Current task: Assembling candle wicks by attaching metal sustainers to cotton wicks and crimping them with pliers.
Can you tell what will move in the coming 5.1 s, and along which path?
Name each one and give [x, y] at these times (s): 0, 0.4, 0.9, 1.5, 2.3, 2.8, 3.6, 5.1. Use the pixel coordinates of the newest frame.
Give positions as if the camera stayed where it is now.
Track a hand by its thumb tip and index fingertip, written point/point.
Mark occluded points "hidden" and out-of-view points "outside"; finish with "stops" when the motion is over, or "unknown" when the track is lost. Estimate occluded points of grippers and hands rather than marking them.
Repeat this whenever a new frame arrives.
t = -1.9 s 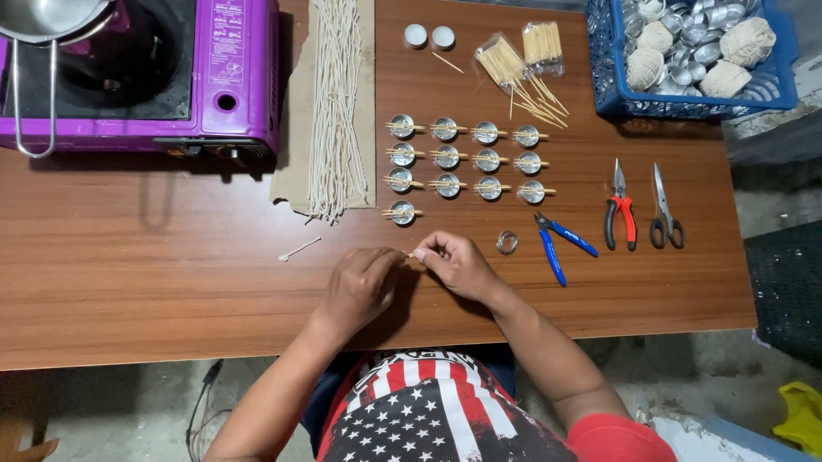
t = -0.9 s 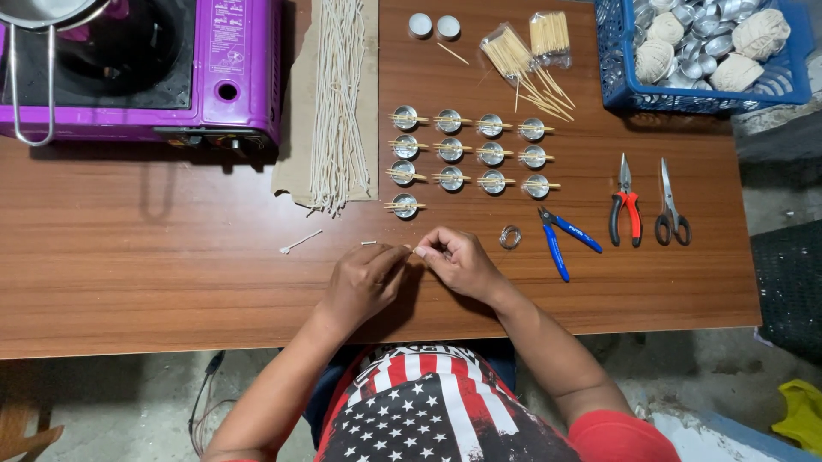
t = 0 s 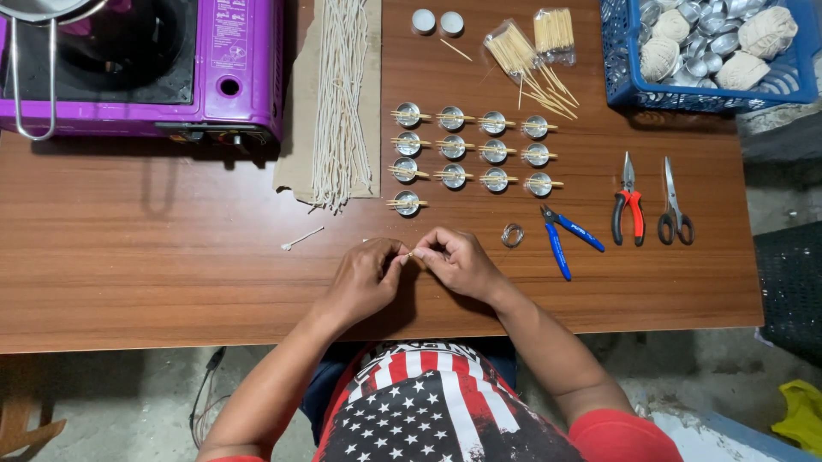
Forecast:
red-handled needle-nose pliers: [627, 198] [627, 198] [627, 198] [627, 198] [627, 198] [627, 198] [638, 195] [433, 266]
wooden toothpick wick holder: [410, 255] [410, 254] [413, 253] [414, 250] [410, 253] [422, 249] [406, 232] [406, 226]
left hand: [405, 261]/[407, 255] [411, 264]/[409, 254] [410, 258]/[404, 254] [408, 254]/[412, 255] [413, 259]/[414, 255] [408, 250]/[413, 248] [403, 237]/[403, 232] [401, 235]/[402, 230]
right hand: [417, 253]/[418, 254] [419, 252]/[421, 252] [421, 251]/[422, 253] [422, 247]/[424, 249] [423, 250]/[421, 252] [435, 248]/[433, 246] [635, 203]/[639, 213] [441, 280]/[443, 287]

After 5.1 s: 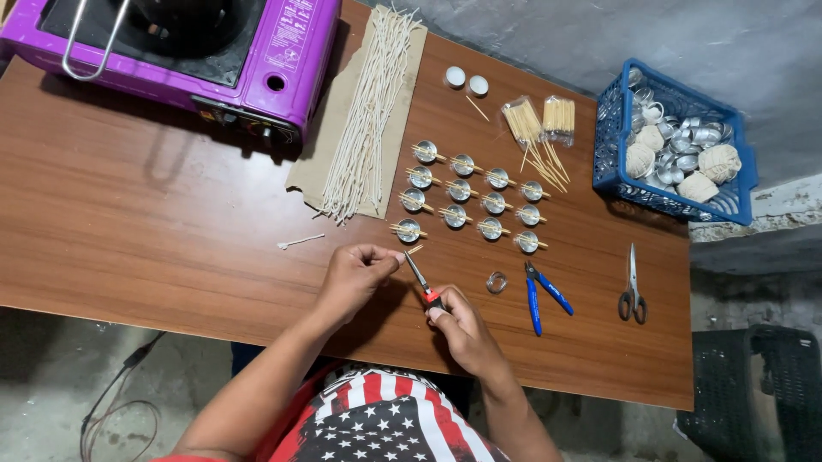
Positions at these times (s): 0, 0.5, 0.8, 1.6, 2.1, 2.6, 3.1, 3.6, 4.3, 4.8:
wooden toothpick wick holder: [407, 254] [407, 255] [405, 255] [408, 256] [408, 258] [402, 268] [403, 293] [404, 296] [407, 295] [406, 289]
left hand: [401, 261]/[402, 257] [403, 263]/[403, 260] [400, 263]/[401, 258] [402, 265]/[404, 259] [402, 265]/[403, 259] [392, 274]/[396, 270] [394, 295]/[394, 292] [395, 299]/[395, 296] [397, 298]/[397, 295] [398, 293]/[399, 290]
right hand: [431, 312]/[431, 319] [431, 313]/[432, 322] [429, 317]/[432, 322] [434, 315]/[435, 319] [433, 316]/[439, 320] [431, 332]/[446, 319] [440, 328]/[445, 322] [439, 325]/[444, 324] [436, 324]/[442, 324] [427, 328]/[440, 326]

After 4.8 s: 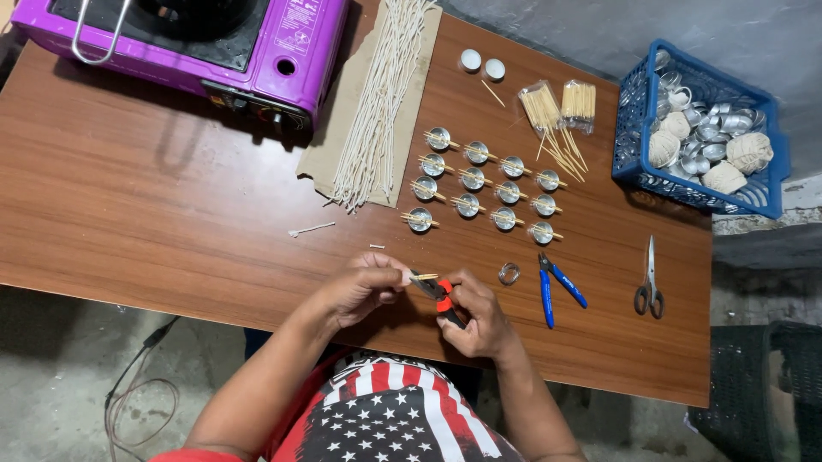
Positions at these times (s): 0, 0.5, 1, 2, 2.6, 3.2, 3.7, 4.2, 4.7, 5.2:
wooden toothpick wick holder: [419, 277] [422, 267] [412, 259] [415, 262] [419, 265] [417, 261] [427, 252] stops
left hand: [410, 281]/[412, 278] [412, 273]/[413, 266] [402, 267]/[405, 260] [405, 271]/[407, 264] [409, 273]/[410, 267] [410, 268]/[411, 260] [420, 259]/[421, 253] [424, 254]/[425, 245] [424, 254]/[425, 245] [421, 253]/[422, 256]
right hand: [440, 317]/[453, 315] [439, 317]/[454, 314] [430, 328]/[444, 321] [430, 332]/[446, 323] [435, 325]/[452, 323] [433, 338]/[449, 324] [438, 318]/[456, 317] [440, 319]/[450, 311] [450, 315]/[441, 307] [454, 313]/[442, 303]

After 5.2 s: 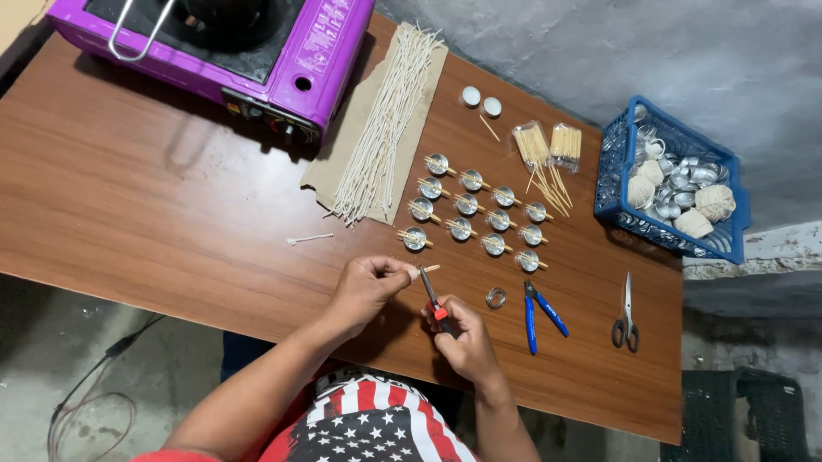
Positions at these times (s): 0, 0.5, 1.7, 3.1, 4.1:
red-handled needle-nose pliers: [438, 312] [449, 316] [444, 317] [602, 288] [608, 289]
wooden toothpick wick holder: [423, 269] [426, 300] [426, 300] [401, 250] [410, 272]
left hand: [412, 272]/[413, 275] [416, 300]/[418, 302] [414, 304]/[415, 300] [400, 257]/[396, 247] [404, 276]/[405, 255]
right hand: [440, 333]/[429, 323] [450, 338]/[453, 332] [440, 336]/[449, 335] [585, 279]/[591, 277] [415, 274]/[413, 266]

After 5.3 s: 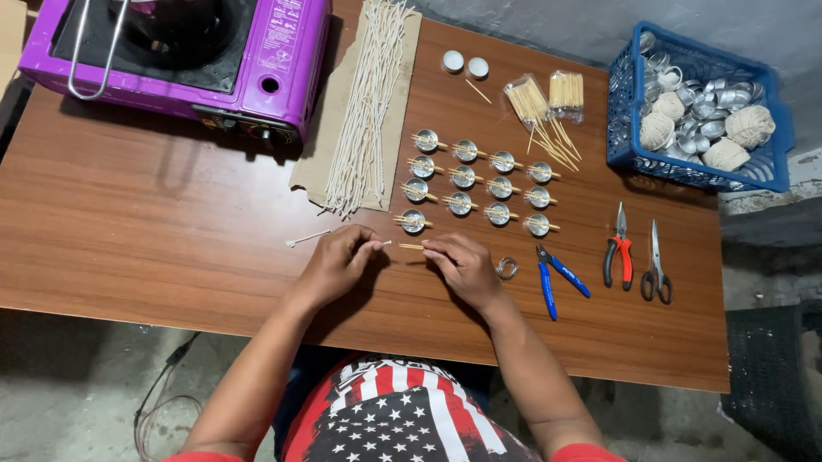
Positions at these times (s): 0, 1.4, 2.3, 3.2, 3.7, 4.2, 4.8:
wooden toothpick wick holder: [415, 246] [413, 263] [411, 271] [409, 279] [410, 278] stops
short white cotton wick: [385, 243] [401, 257] [400, 270] stops
left hand: [381, 247]/[378, 247] [395, 255]/[395, 257] [396, 264]/[403, 267] [400, 281]/[403, 280] [404, 274]/[408, 272] [401, 272]/[405, 274] [398, 266]/[404, 268]
right hand: [424, 251]/[421, 245] [421, 270]/[417, 260] [420, 279]/[416, 270] [420, 286]/[416, 278] [415, 280]/[413, 275] [413, 277]/[412, 272] [422, 270]/[420, 268]

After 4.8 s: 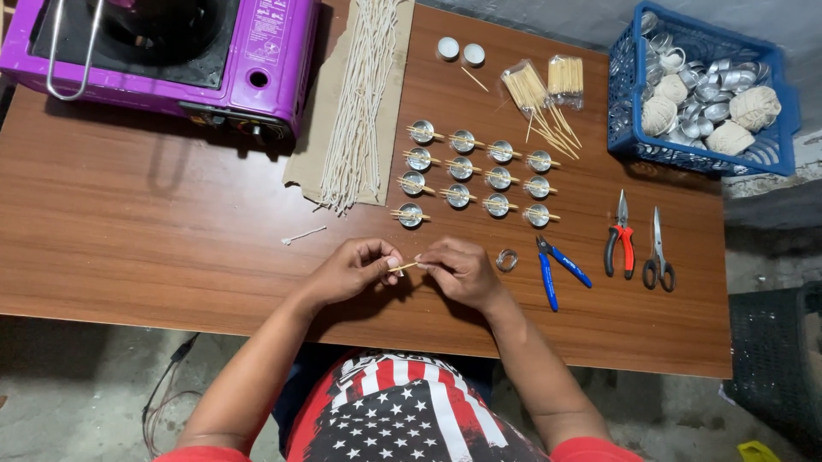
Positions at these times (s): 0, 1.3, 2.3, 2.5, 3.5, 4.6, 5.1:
wooden toothpick wick holder: [405, 267] [405, 265] [408, 255] [410, 258] [410, 252] [422, 242] [407, 246]
short white cotton wick: [401, 271] [407, 269] [408, 255] [407, 258] [406, 252] [416, 243] [402, 246]
left hand: [396, 261]/[402, 262] [402, 258]/[407, 260] [396, 263]/[401, 252] [400, 263]/[401, 256] [402, 255]/[400, 251] [404, 253]/[413, 246] [396, 263]/[396, 245]
right hand: [420, 265]/[418, 263] [417, 264]/[414, 264] [422, 258]/[418, 255] [419, 260]/[414, 257] [417, 254]/[415, 251] [431, 241]/[429, 239] [557, 197]/[550, 188]

